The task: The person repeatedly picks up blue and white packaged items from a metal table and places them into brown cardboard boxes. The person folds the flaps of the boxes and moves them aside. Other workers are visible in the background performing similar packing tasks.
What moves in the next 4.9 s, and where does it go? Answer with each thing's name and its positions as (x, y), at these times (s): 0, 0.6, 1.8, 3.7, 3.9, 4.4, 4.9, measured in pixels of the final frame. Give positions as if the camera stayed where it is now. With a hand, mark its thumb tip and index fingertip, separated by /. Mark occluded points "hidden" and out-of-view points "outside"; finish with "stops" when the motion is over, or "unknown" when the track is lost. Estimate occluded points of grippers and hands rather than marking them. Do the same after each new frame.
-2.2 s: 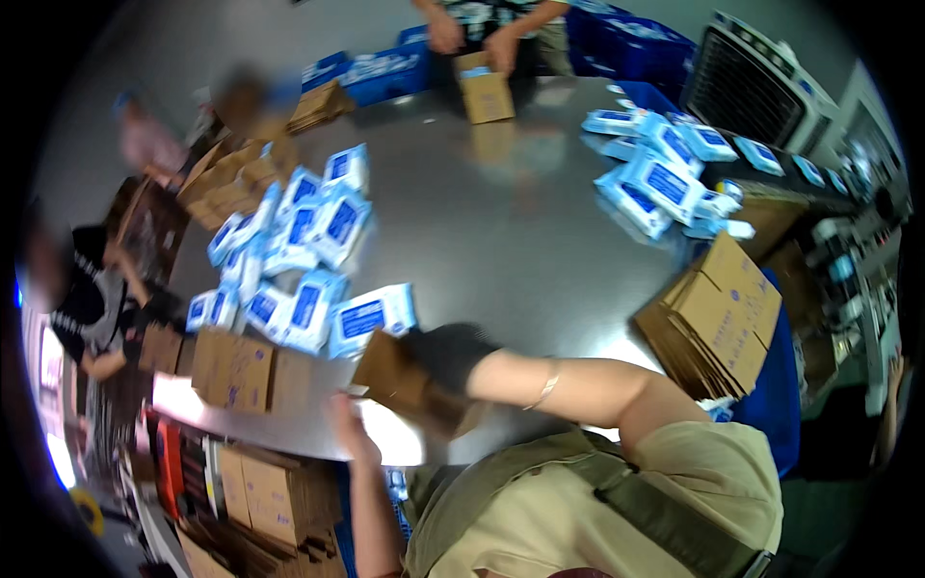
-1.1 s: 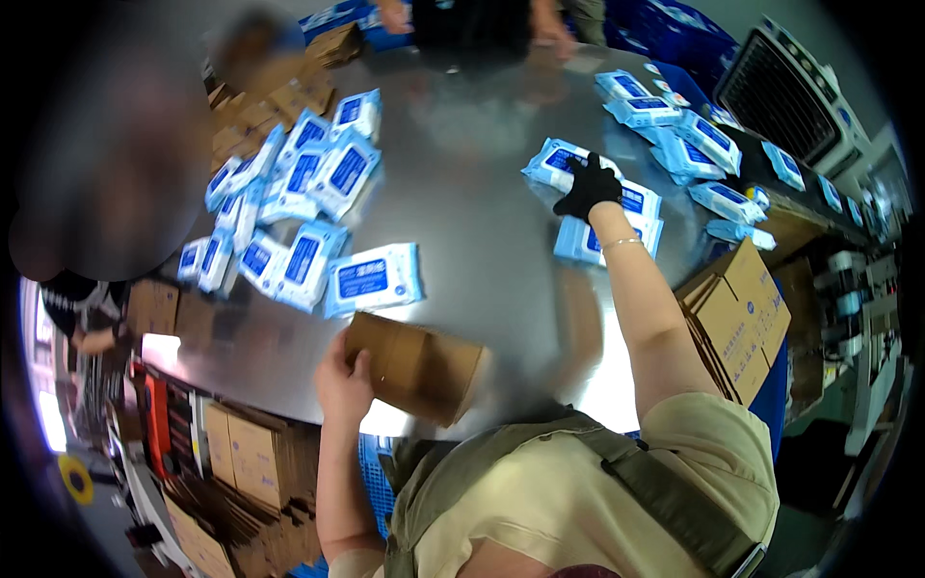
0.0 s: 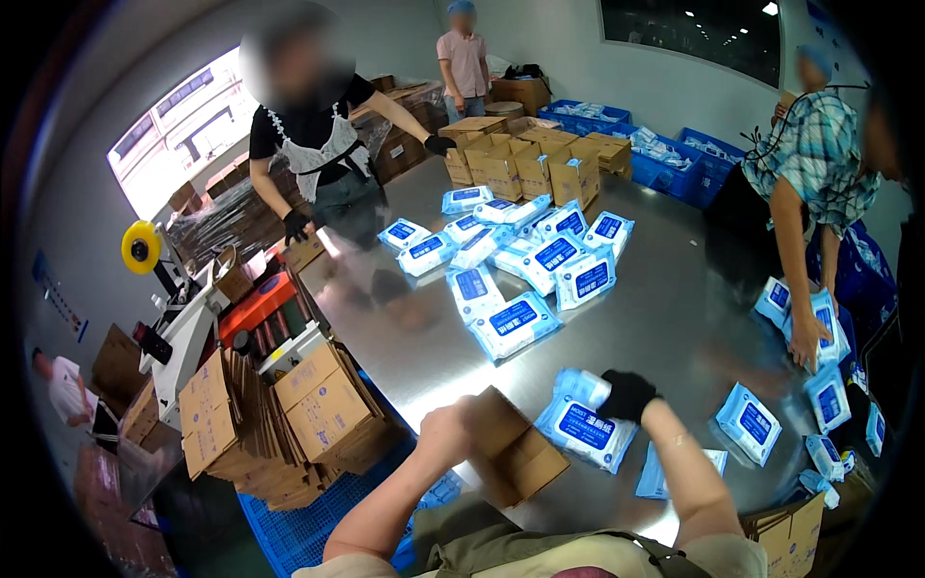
brown cardboard box: (512, 447) (534, 440) (398, 343) (380, 318) stops
brown cardboard box: (792, 538) (792, 538) (791, 546) (564, 427) (563, 410) (548, 451) (554, 454)
blue and white wipes pack: (585, 431) (600, 404) (384, 331) (366, 309) (366, 309) hidden hidden
blue and white wipes pack: (590, 392) (595, 376) (391, 327) hidden hidden hidden hidden
blue and white wipes pack: (749, 423) (749, 423) (749, 423) (749, 423) (749, 423) (749, 423) (722, 412)
left hand: (466, 423)/(471, 408) (483, 417)/(481, 406) (394, 358)/(389, 348) (540, 420)/(497, 364) (562, 452)/(564, 415) (525, 413)/(527, 386) (527, 417)/(528, 402)
right hand: (586, 427)/(589, 394) (594, 397)/(606, 352) (743, 551)/(773, 511) (581, 435)/(596, 419) (616, 413)/(631, 385) (585, 443)/(591, 409) (724, 445)/(735, 398)

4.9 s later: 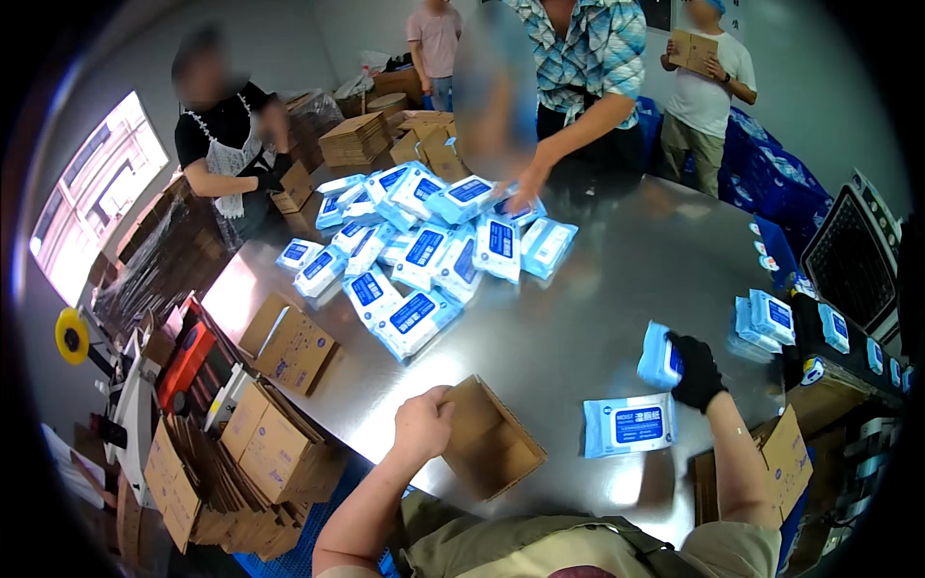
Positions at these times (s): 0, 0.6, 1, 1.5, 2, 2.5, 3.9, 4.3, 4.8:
brown cardboard box: (488, 438) (494, 435) (527, 452) (475, 419) (306, 344) (299, 336) stops
brown cardboard box: (782, 460) (782, 460) (782, 460) (782, 460) (779, 475) (781, 467) (551, 426) (532, 389) (491, 414)
blue and white wipes pack: (661, 355) (609, 378) (545, 408) (469, 413) (293, 316) hidden (274, 334) stops
blue and white wipes pack: (630, 426) (598, 392) (562, 411) (481, 422) hidden hidden hidden hidden hidden
left hand: (450, 408)/(448, 392) (452, 403)/(449, 390) (478, 416)/(474, 399) (467, 453)/(455, 442) (298, 351)/(284, 336) (572, 417)/(579, 377) (536, 403)/(487, 344) (530, 435)/(512, 395) (445, 392)/(449, 380)
right hand: (673, 386)/(671, 338) (617, 410)/(616, 355) (573, 433)/(598, 348) (600, 440)/(588, 381) (721, 507)/(737, 474) (761, 516)/(797, 493) (567, 435)/(585, 426) (607, 380)/(613, 362) (520, 389)/(522, 360)

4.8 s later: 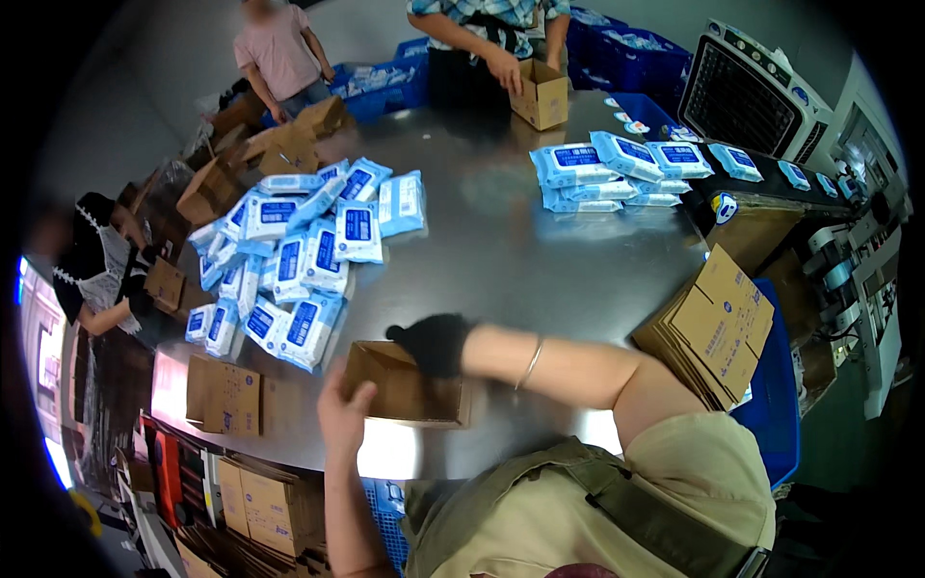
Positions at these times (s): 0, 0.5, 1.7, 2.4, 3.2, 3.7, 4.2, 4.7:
brown cardboard box: (406, 383) (422, 420) (458, 401) (458, 380) (239, 411) stops
brown cardboard box: (723, 318) (723, 318) (723, 318) (723, 318) (713, 295) (671, 248) (418, 376) (405, 388)
blue and white wipes pack: (574, 162) (562, 156) (575, 296) (428, 404) hidden hidden (224, 401) (224, 401)
blue and white wipes pack: (593, 189) (572, 181) (596, 297) (421, 432) hidden hidden hidden hidden
blue and white wipes pack: (581, 202) (581, 202) (581, 202) (581, 202) (542, 390) (457, 291) (444, 289) (444, 289)
left hand: (351, 383)/(352, 370) (366, 406)/(369, 387) (388, 402)/(387, 390) (448, 442)/(437, 427) (523, 460)/(540, 401) (488, 318)/(457, 274) (372, 365)/(357, 343) (447, 420)/(411, 382)
right hand: (414, 348)/(405, 320) (581, 197)/(568, 146) (585, 293)/(598, 234) (456, 410)/(417, 380) (670, 337)/(674, 305) (764, 267)/(755, 244) (473, 295)/(465, 293) (443, 370)/(435, 353)

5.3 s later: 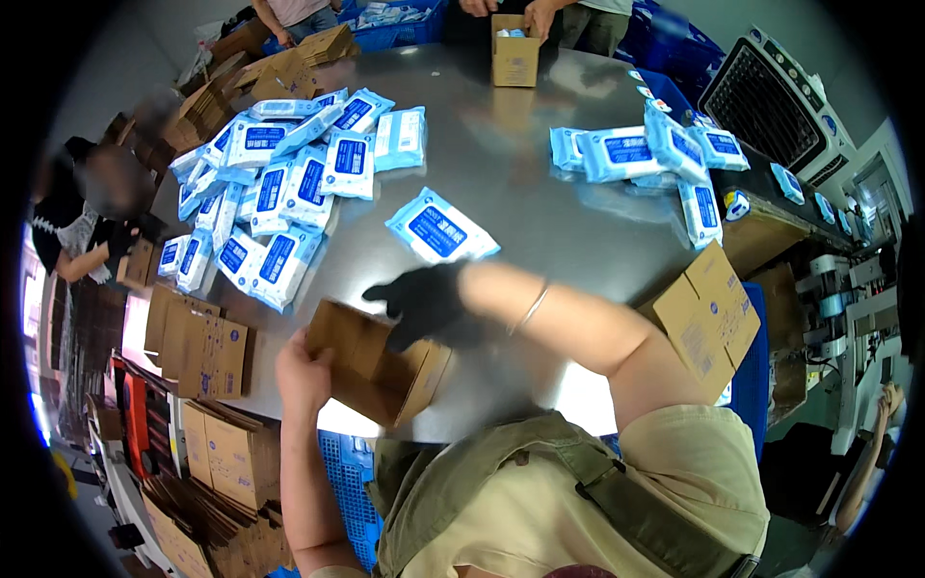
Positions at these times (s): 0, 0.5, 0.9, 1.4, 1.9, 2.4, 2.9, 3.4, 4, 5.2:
brown cardboard box: (376, 361) (378, 370) (365, 373) (323, 374) (363, 343) (336, 370) (368, 345) (368, 328) (248, 344) (180, 346)
brown cardboard box: (707, 315) (707, 315) (707, 315) (707, 315) (707, 315) (707, 315) (707, 315) (707, 315) (707, 315) (422, 313)
blue and white wipes pack: (441, 233) (441, 233) (441, 233) (440, 315) (446, 226) (355, 367) (372, 353) (368, 323) (236, 342) hidden
blue and white wipes pack: (622, 153) (562, 192) (499, 213) (432, 299) (412, 228) (318, 366) (344, 359) (350, 323) (231, 337) (167, 342)
blue and white wipes pack: (578, 150) (564, 154) (554, 181) stops
left hand: (320, 348)/(309, 323) (324, 359)/(314, 346) (305, 366)/(303, 363) (279, 373)/(277, 375) (316, 349)/(314, 343) (372, 381)/(333, 357) (398, 371)/(382, 364) (402, 362)/(385, 357) (267, 363)/(255, 369) (331, 308)/(336, 295)
right hand: (412, 312)/(391, 278) (553, 189)/(561, 146) (503, 230)/(500, 168) (457, 321)/(433, 279) (448, 238)/(446, 170) (362, 366)/(322, 325) (377, 349)/(364, 322) (402, 348)/(392, 307) (612, 279)/(621, 212) (517, 254)/(512, 248)

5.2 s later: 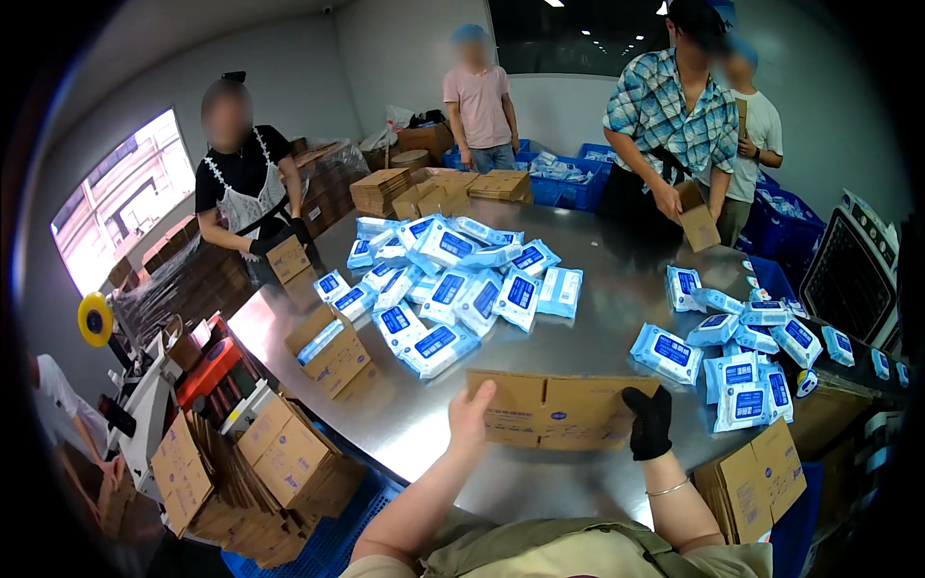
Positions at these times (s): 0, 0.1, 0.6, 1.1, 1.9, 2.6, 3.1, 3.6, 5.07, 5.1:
brown cardboard box: (556, 412) (552, 415) (553, 414) (565, 429) (506, 454) (505, 459) (516, 459) (539, 450) (335, 375) (335, 375)
brown cardboard box: (762, 477) (762, 477) (762, 477) (762, 477) (762, 477) (762, 477) (762, 477) (762, 477) (677, 387) (637, 405)
blue and white wipes pack: (666, 353) (666, 353) (666, 353) (666, 353) (666, 353) (655, 367) (621, 421) (618, 356) hidden hidden
blue and white wipes pack: (714, 329) (714, 329) (714, 329) (714, 329) (714, 329) (656, 335) (631, 397) (623, 347) hidden hidden
left hand: (493, 385)/(494, 381) (486, 383)/(489, 377) (484, 402)/(484, 378) (547, 420)/(503, 375) (463, 418)/(461, 406) (470, 429)/(469, 424) (476, 429)/(474, 421) (498, 423)/(490, 422) (538, 404)/(509, 357) (534, 396)/(510, 356)
right hand: (632, 388)/(630, 385) (632, 386)/(628, 384) (629, 384)/(619, 380) (579, 420)/(587, 411) (519, 414)/(516, 386) (672, 361)/(672, 329) (624, 433)/(637, 384) (626, 380)/(655, 313) (737, 425)/(737, 404) (711, 426)/(711, 406)

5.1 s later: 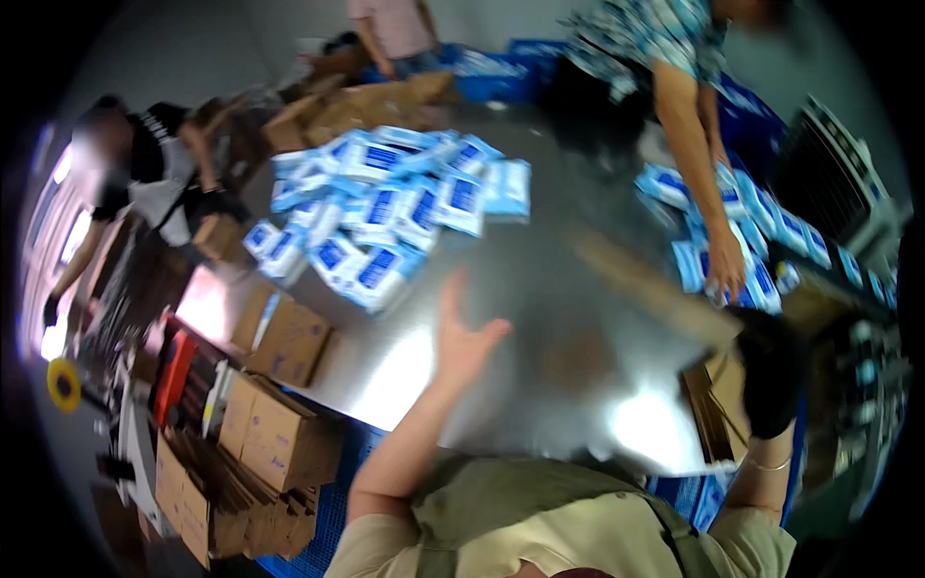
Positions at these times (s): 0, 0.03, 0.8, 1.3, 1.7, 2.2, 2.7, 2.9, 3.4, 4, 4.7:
brown cardboard box: (665, 293) (621, 317) (504, 353) (494, 344) (468, 375) (461, 376) (428, 364) (430, 357) (431, 357) (444, 359) (493, 366)
blue and white wipes pack: (507, 188) (507, 188) (507, 188) (507, 188) (507, 188) (507, 188) (507, 188) (505, 193) (485, 177) (557, 300) (496, 299)
blue and white wipes pack: (461, 202) (461, 202) (461, 202) (461, 202) (461, 202) (461, 202) (461, 202) (461, 202) (461, 202) (544, 310) (482, 333)
left hand: (503, 322)/(461, 273) (497, 314)/(462, 271) (476, 349)/(429, 309) (459, 378)/(459, 369) (409, 359)/(413, 345) (401, 367)/(402, 358) (363, 366)/(357, 355) (366, 361)/(364, 351) (374, 372)/(373, 361) (389, 359)/(388, 350) (442, 334)/(437, 324)
right hand: (738, 340)/(737, 316) (710, 341)/(708, 318) (546, 326)/(547, 315) (500, 323)/(504, 300) (684, 231)/(698, 207) (739, 274)/(751, 261) (591, 208)/(599, 177) (489, 180)/(518, 152) (470, 170)/(493, 153) (560, 333)/(543, 290) (519, 342)/(506, 262)

